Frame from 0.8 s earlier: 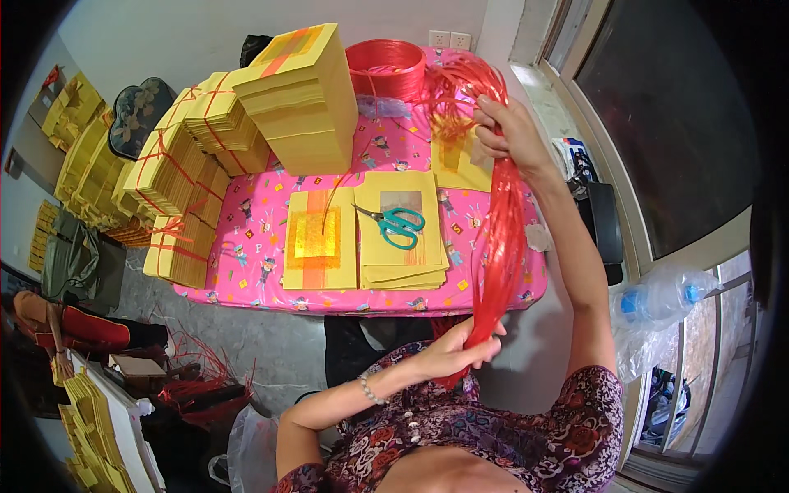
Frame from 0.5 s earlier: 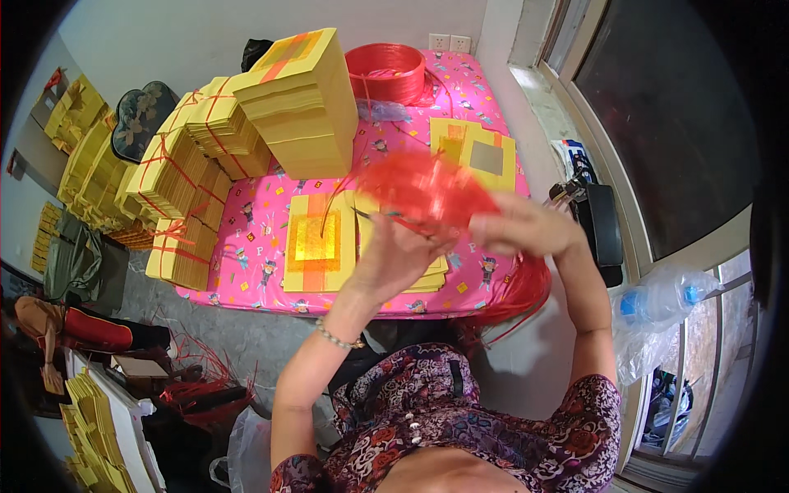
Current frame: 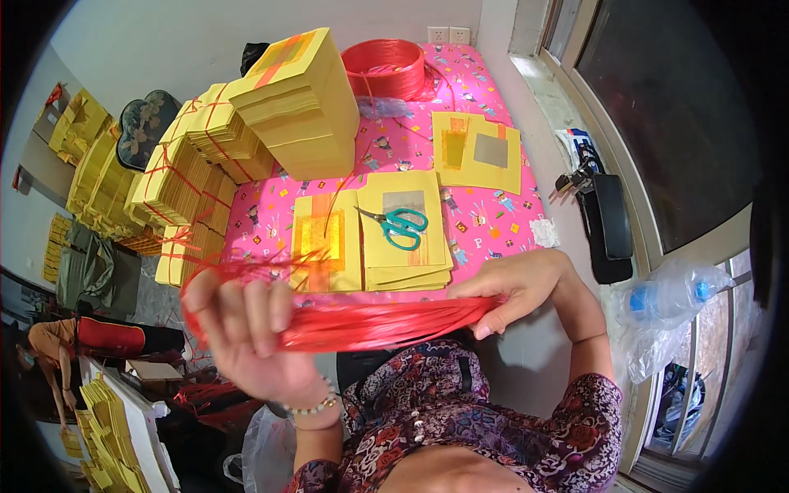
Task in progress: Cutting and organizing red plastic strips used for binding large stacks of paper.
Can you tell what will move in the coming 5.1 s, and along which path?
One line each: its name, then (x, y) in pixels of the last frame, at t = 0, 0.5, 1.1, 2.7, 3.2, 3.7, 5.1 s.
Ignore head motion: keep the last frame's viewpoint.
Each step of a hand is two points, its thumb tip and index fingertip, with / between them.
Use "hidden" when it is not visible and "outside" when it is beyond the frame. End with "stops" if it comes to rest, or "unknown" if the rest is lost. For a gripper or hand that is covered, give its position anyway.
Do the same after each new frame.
bundle of red plastic strips: (357, 328) (222, 141) (430, 116) (437, 101) (338, 248) (306, 54) (442, 143)
left hand: (187, 300)/(193, 300) (53, 255)/(61, 237) (424, 169)/(366, 137) (470, 200)/(474, 208) (482, 239)/(490, 256) (468, 240)/(465, 241) (482, 168)/(484, 167)
right hand: (477, 339)/(451, 326) (436, 205)/(430, 220) (428, 75)/(429, 76) (426, 30)/(423, 33) (320, 336)/(319, 325) (272, 23)/(265, 24) (475, 104)/(476, 104)

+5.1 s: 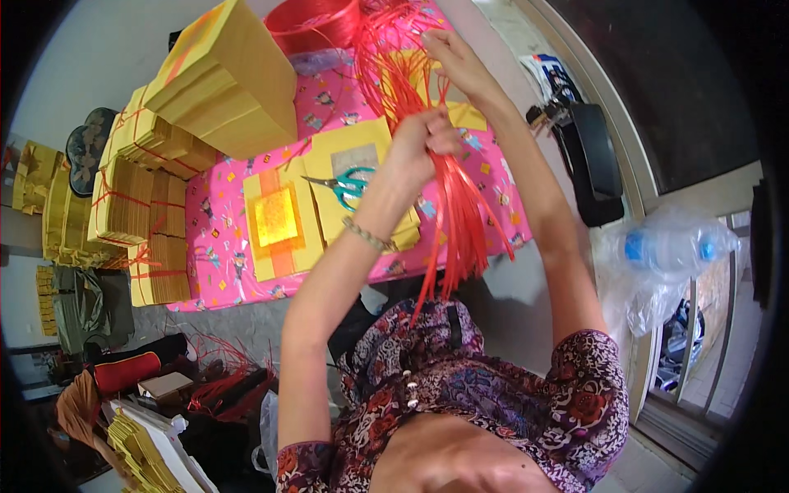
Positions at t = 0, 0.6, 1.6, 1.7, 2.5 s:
bundle of red plastic strips: (397, 86) (434, 123) (448, 116) stops
left hand: (445, 110)/(447, 109) (522, 184)/(521, 188) (445, 247)/(440, 218) (437, 249)/(433, 220) (351, 253)/(336, 230)
right hand: (428, 39)/(430, 39) (504, 242)/(501, 234) (444, 172)/(451, 137) (443, 168)/(449, 134) (374, 199)/(372, 175)

